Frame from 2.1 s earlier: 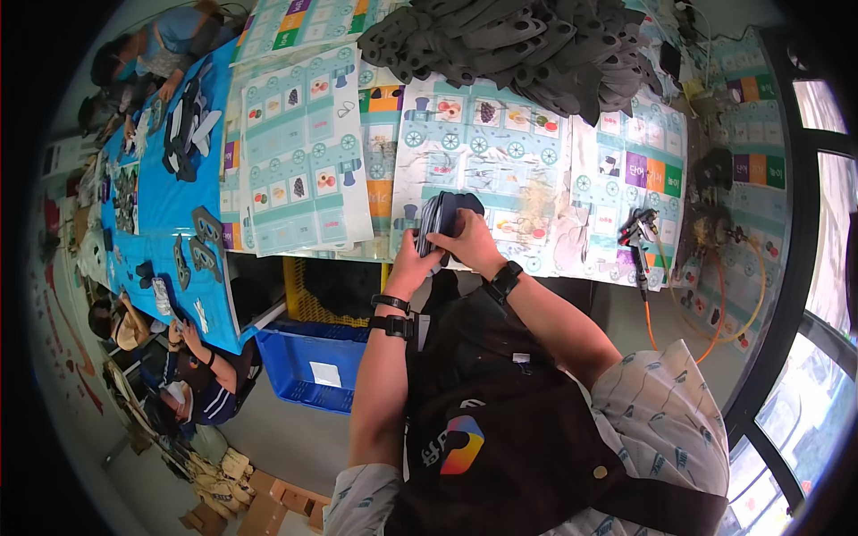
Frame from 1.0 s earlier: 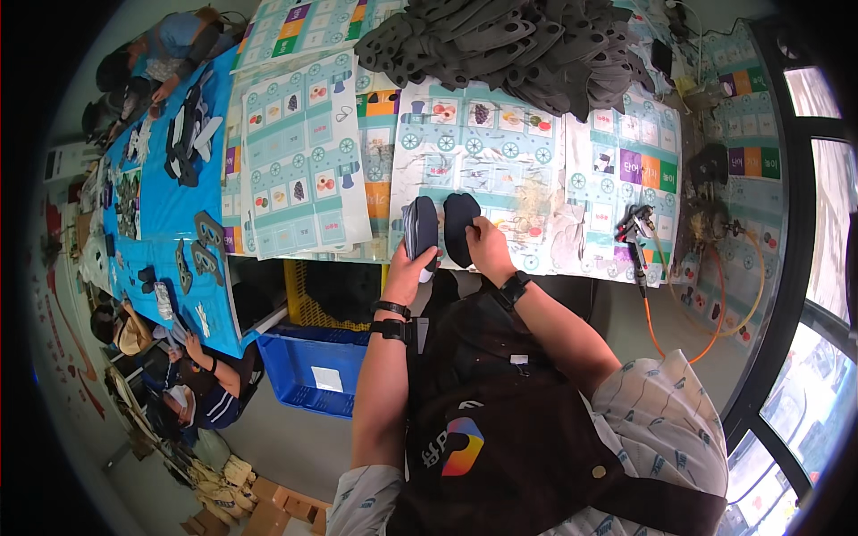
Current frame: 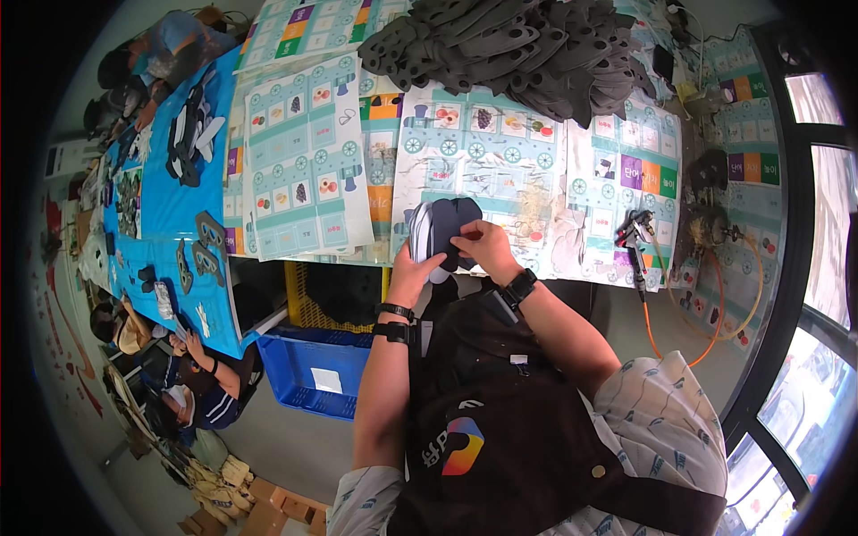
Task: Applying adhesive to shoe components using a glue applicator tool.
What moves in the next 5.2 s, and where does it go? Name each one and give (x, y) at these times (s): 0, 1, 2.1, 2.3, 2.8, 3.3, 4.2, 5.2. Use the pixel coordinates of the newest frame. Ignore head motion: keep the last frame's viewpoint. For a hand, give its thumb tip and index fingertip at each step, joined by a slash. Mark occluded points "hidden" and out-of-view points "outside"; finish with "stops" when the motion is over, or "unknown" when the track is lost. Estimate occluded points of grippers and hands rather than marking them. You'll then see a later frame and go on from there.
stack of navy and white oval fabric pieces: (430, 230) (430, 232) (415, 235) (433, 232) (450, 224) (443, 227) (455, 225) (429, 219)
left hand: (443, 254)/(432, 233) (437, 250)/(431, 232) (413, 236)/(423, 229) (425, 233)/(437, 226) (443, 242)/(445, 225) (456, 257)/(430, 217) (473, 238)/(438, 220) (438, 225)/(424, 212)
right hand: (453, 238)/(460, 237) (450, 247)/(462, 246) (470, 234)/(481, 232) (459, 232)/(473, 224) (441, 233)/(451, 244) (458, 229)/(452, 240) (476, 239)/(471, 223) (444, 212)/(442, 197)

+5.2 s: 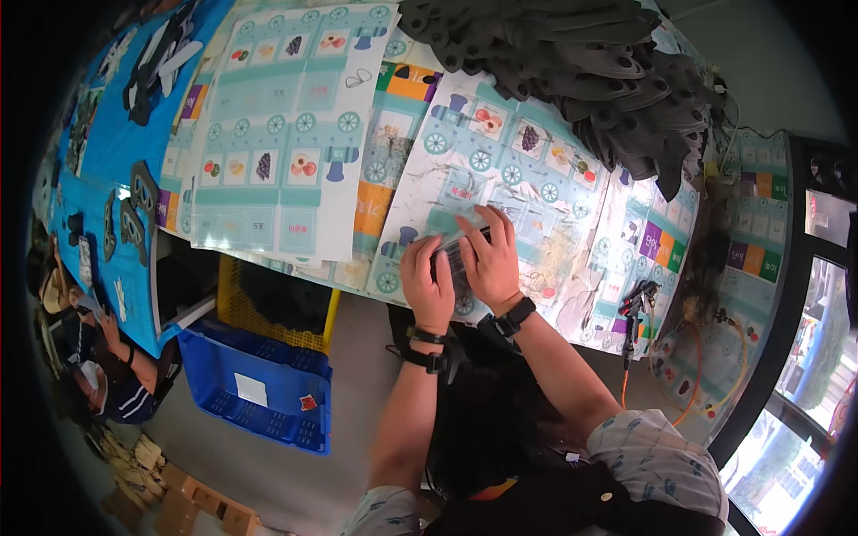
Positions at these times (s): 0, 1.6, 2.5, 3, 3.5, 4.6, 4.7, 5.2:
stack of navy and white oval fabric pieces: (459, 255) (207, 372) (126, 331) (134, 344) stops
left hand: (447, 255)/(434, 235) (244, 329)/(248, 323) (155, 324)/(157, 337) (335, 410)/(337, 396) (327, 397)/(330, 394) (343, 419)/(351, 417) (342, 417)/(349, 416) (346, 405)/(353, 405)
right hand: (461, 241)/(463, 221) (538, 252)/(532, 237) (455, 276)/(453, 266) (508, 297)/(507, 288) (631, 161)/(620, 151) (644, 68)/(637, 87) (651, 67)/(641, 83) (664, 84)/(658, 92)

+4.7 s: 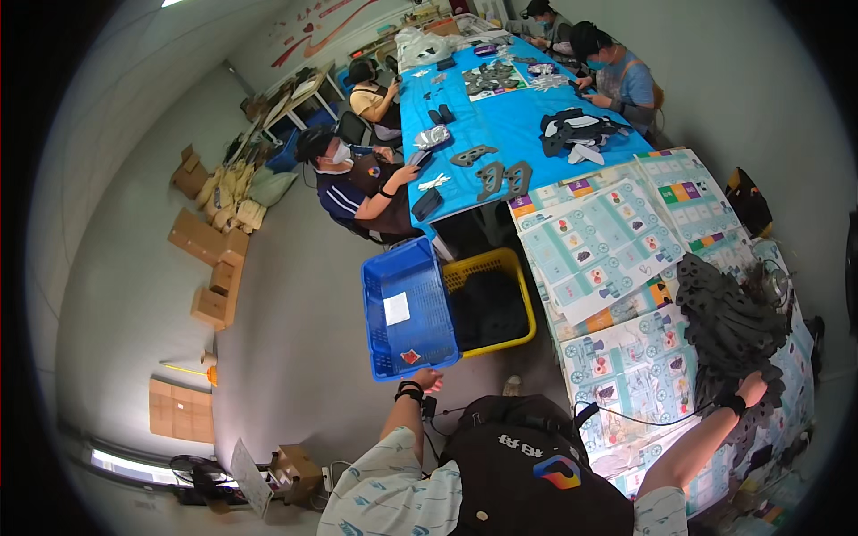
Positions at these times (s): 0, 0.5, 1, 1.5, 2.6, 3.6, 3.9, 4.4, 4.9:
gray shoe upper panel with cutouts: hidden hidden hidden (717, 381) (697, 366) (650, 357) (655, 350) (591, 401) (584, 381)
left hand: (442, 374)/(442, 380) (453, 373)/(453, 379) (453, 375)/(454, 379) (449, 372)/(449, 375) (451, 365)/(450, 368) (440, 273)/(410, 248) (445, 286)/(427, 262) (522, 279)/(524, 268) (562, 289)/(564, 283)
right hand: (758, 367)/(748, 377) (756, 379)/(752, 386) (764, 396)/(762, 406) (720, 392)/(731, 395) (698, 385)/(709, 383) (663, 374)/(671, 370) (668, 372)/(677, 370) (627, 386)/(625, 379) (515, 381)/(473, 333)

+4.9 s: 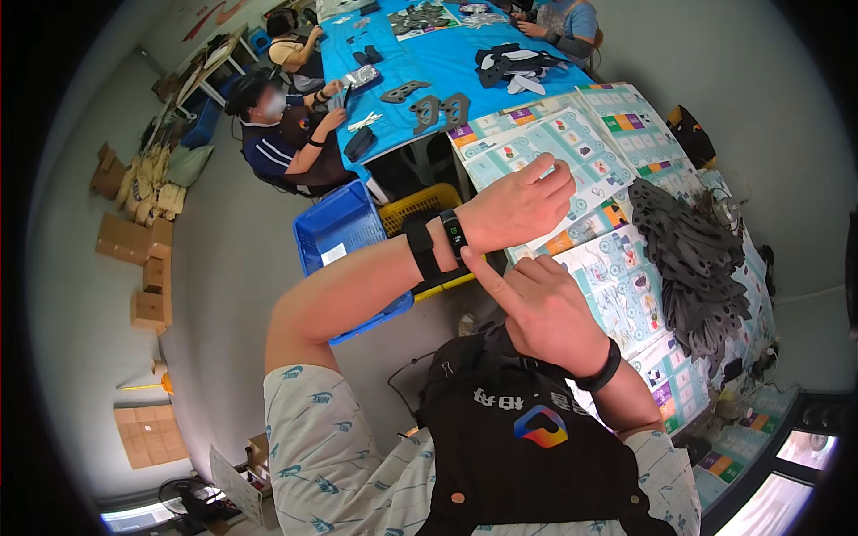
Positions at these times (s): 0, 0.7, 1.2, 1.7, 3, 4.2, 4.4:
gray shoe upper panel with cutouts: (569, 301) (555, 265) (539, 275) (480, 258) (569, 321) (542, 307) (547, 311)
left hand: (547, 200)/(549, 194) (507, 214)/(508, 231) (485, 271)/(489, 274) (457, 258)/(462, 260) (467, 310)/(470, 303) (445, 303)/(449, 303) (448, 306)/(452, 304)
right hand: (520, 303)/(471, 252) (590, 268)/(584, 250) (573, 273)/(568, 251) (546, 260)/(566, 242) (591, 333)/(593, 327) (562, 316)/(564, 311) (566, 320)/(568, 315)

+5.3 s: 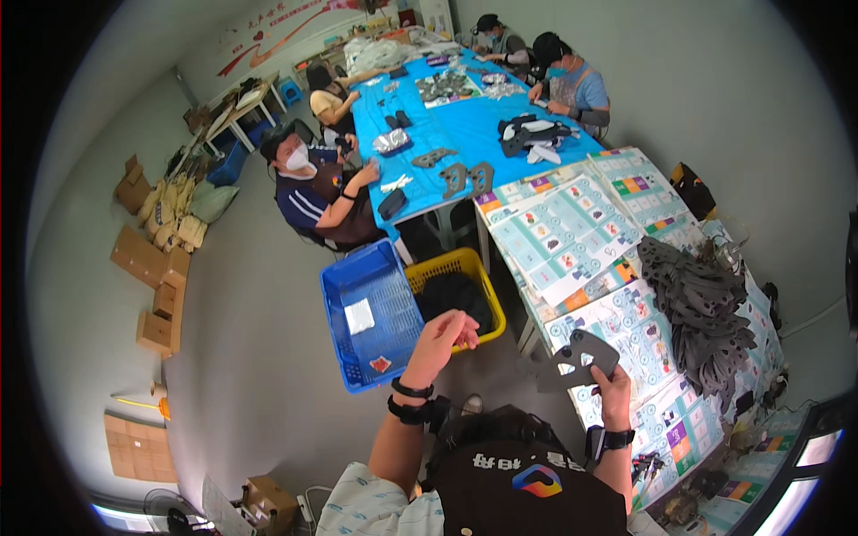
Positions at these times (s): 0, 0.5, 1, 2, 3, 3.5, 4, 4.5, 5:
gray shoe upper panel with cutouts: (579, 360) (577, 360) (554, 370) (547, 354) (626, 380) (617, 405) (552, 365) (479, 362) (476, 360)
left hand: (459, 315)/(474, 330) (463, 306)/(474, 299) (498, 365)/(496, 359) (503, 340)/(507, 339) (569, 436)/(578, 432) (601, 371)/(600, 365) (519, 365)/(520, 358) (454, 384)/(453, 381) (454, 377)/(452, 374)
right hand: (593, 368)/(594, 364) (589, 368)/(591, 363) (571, 377)/(573, 372) (569, 378)/(576, 374) (651, 460)/(653, 462) (668, 484)/(701, 485) (641, 385)/(673, 344) (568, 366)/(575, 329) (564, 361)/(569, 336)

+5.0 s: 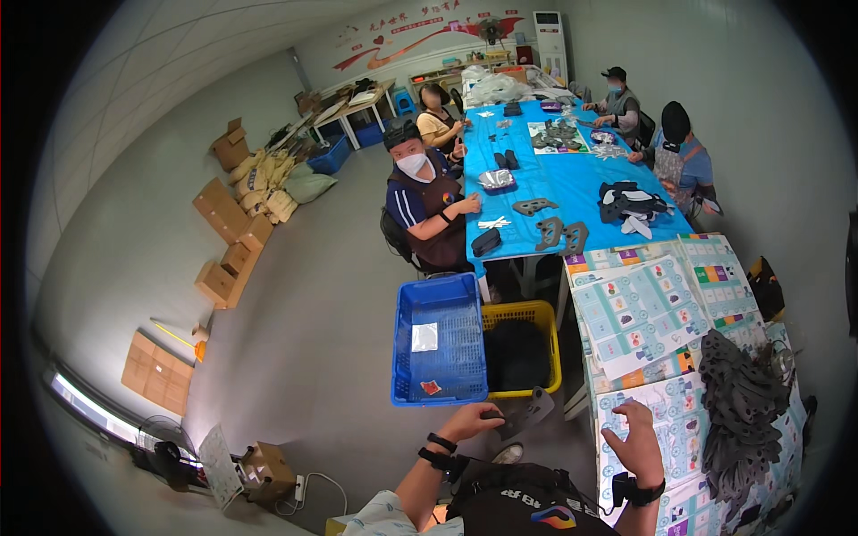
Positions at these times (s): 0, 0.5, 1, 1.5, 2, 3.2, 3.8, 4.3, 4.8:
gray shoe upper panel with cutouts: (527, 411) (531, 412) (532, 415) (532, 416) (532, 420) hidden hidden (639, 516) (602, 445)
left hand: (502, 421)/(501, 418) (506, 423)/(505, 419) (506, 424)/(505, 421) (507, 424)/(506, 421) (506, 428)/(505, 424) (596, 534)/(596, 534) (620, 531)/(620, 529) (636, 483)/(640, 482) (571, 432)/(570, 425)
right hand: (607, 435)/(619, 413) (611, 434)/(623, 415) (610, 435)/(621, 417) (610, 434)/(620, 418) outside outside outside outside (659, 523)/(697, 521)

